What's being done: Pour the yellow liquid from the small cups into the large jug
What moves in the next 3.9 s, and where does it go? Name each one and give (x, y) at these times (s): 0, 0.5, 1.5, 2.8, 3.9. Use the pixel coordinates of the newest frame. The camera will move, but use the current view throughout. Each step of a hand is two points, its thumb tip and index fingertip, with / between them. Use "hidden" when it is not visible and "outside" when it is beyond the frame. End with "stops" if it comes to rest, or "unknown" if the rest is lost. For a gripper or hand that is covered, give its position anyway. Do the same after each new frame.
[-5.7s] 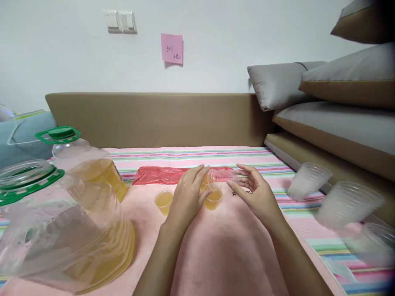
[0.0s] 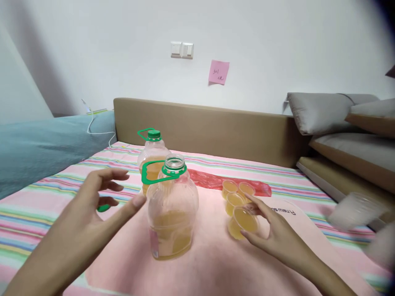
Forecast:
large open clear jug with green handle: (173, 210) (175, 208) (176, 207) (185, 207) (187, 207)
small clear plastic cup: (243, 224) (267, 248) (268, 245) (222, 166) (222, 161)
left hand: (134, 195)/(125, 176) (176, 219)/(164, 173) (181, 218)/(166, 173) (193, 226)/(174, 179) (194, 223)/(175, 177)
right hand: (246, 225)/(245, 195) (268, 251)/(270, 217) (269, 245)/(266, 227) (220, 162)/(217, 151) (218, 163)/(215, 147)

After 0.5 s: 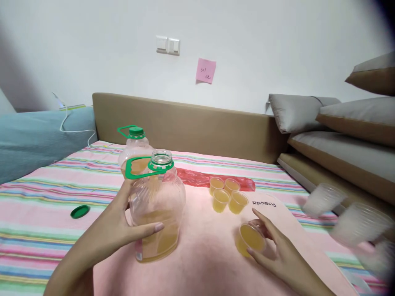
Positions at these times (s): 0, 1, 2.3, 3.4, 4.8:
large open clear jug with green handle: (157, 208) (159, 208) (168, 207) (170, 206) (165, 208)
small clear plastic cup: (250, 240) (251, 237) (205, 163) (205, 158) (196, 151)
left hand: (158, 219)/(146, 173) (164, 218)/(148, 173) (177, 226)/(158, 178) (177, 222)/(159, 176) (174, 225)/(155, 178)
right hand: (251, 243)/(253, 211) (251, 237)/(250, 220) (203, 159)/(201, 148) (200, 160)/(198, 144) (192, 164)/(186, 143)

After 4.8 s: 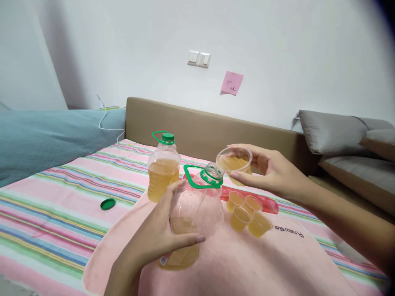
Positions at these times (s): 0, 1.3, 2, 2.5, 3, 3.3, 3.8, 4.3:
small clear plastic cup: (235, 164) (234, 162) (232, 160) (232, 159) (231, 157) (229, 155) (226, 153) (214, 153)
right hand: (231, 176)/(223, 154) (230, 176)/(218, 155) (231, 176)/(216, 157) (230, 176)/(216, 158) (229, 174)/(211, 147) (226, 172)/(213, 159) (227, 172)/(206, 154) (223, 166)/(196, 159)

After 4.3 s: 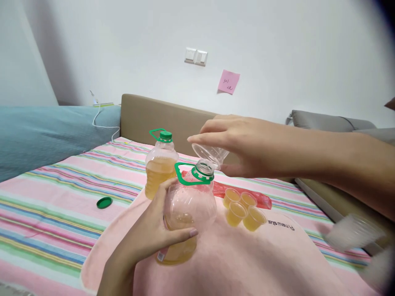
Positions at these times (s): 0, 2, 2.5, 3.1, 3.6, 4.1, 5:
large open clear jug with green handle: (188, 213) (178, 203) stops
small clear plastic cup: (212, 150) (280, 190) (275, 195) (272, 197) stops
right hand: (220, 164)/(194, 157) (270, 193)/(276, 181) (276, 206)/(267, 190) (290, 200)/(297, 182) (285, 202)/(281, 187) (285, 201)/(289, 182) (284, 203)/(280, 187)

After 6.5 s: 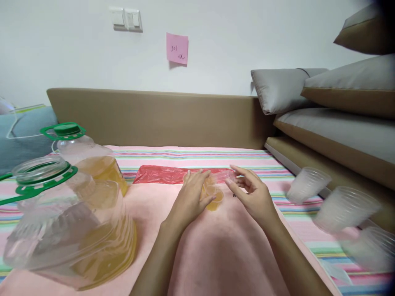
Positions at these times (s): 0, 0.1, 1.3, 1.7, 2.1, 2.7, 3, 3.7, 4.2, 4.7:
small clear plastic cup: (221, 178) (221, 178) (217, 176) (220, 177) (220, 181) (239, 177) (238, 195) (257, 230) (329, 236) outside
left hand: (215, 196)/(214, 174) (215, 196)/(214, 174) (215, 191)/(212, 170) (213, 192)/(215, 173) (219, 201)/(212, 166) (227, 221)/(223, 236) (243, 224)/(226, 202) (265, 253)/(252, 230) (260, 244)/(251, 230) (258, 244)/(252, 233)
right hand: (228, 180)/(232, 164) (229, 180)/(240, 156) (231, 180)/(231, 160) (226, 184)/(232, 161) (226, 183)/(227, 167) (249, 181)/(250, 182) (248, 200)/(243, 194) (265, 231)/(268, 197) unknown

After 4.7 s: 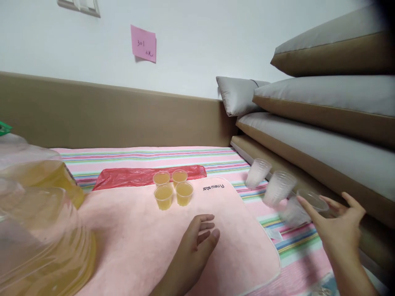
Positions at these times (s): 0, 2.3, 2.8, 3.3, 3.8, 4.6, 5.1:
large open clear jug with green handle: (40, 238) (40, 238) (40, 238) (54, 242) (66, 244) (85, 237) (89, 237)
small clear plastic cup: (184, 194) (178, 200) (178, 201) (178, 206) (147, 201) outside hidden
right hand: (296, 199)/(343, 192) (181, 201)/(186, 188) (180, 201)/(187, 188) (184, 202)/(191, 188) (165, 193)/(173, 173) (37, 171)/(74, 152) (21, 184)/(53, 155)

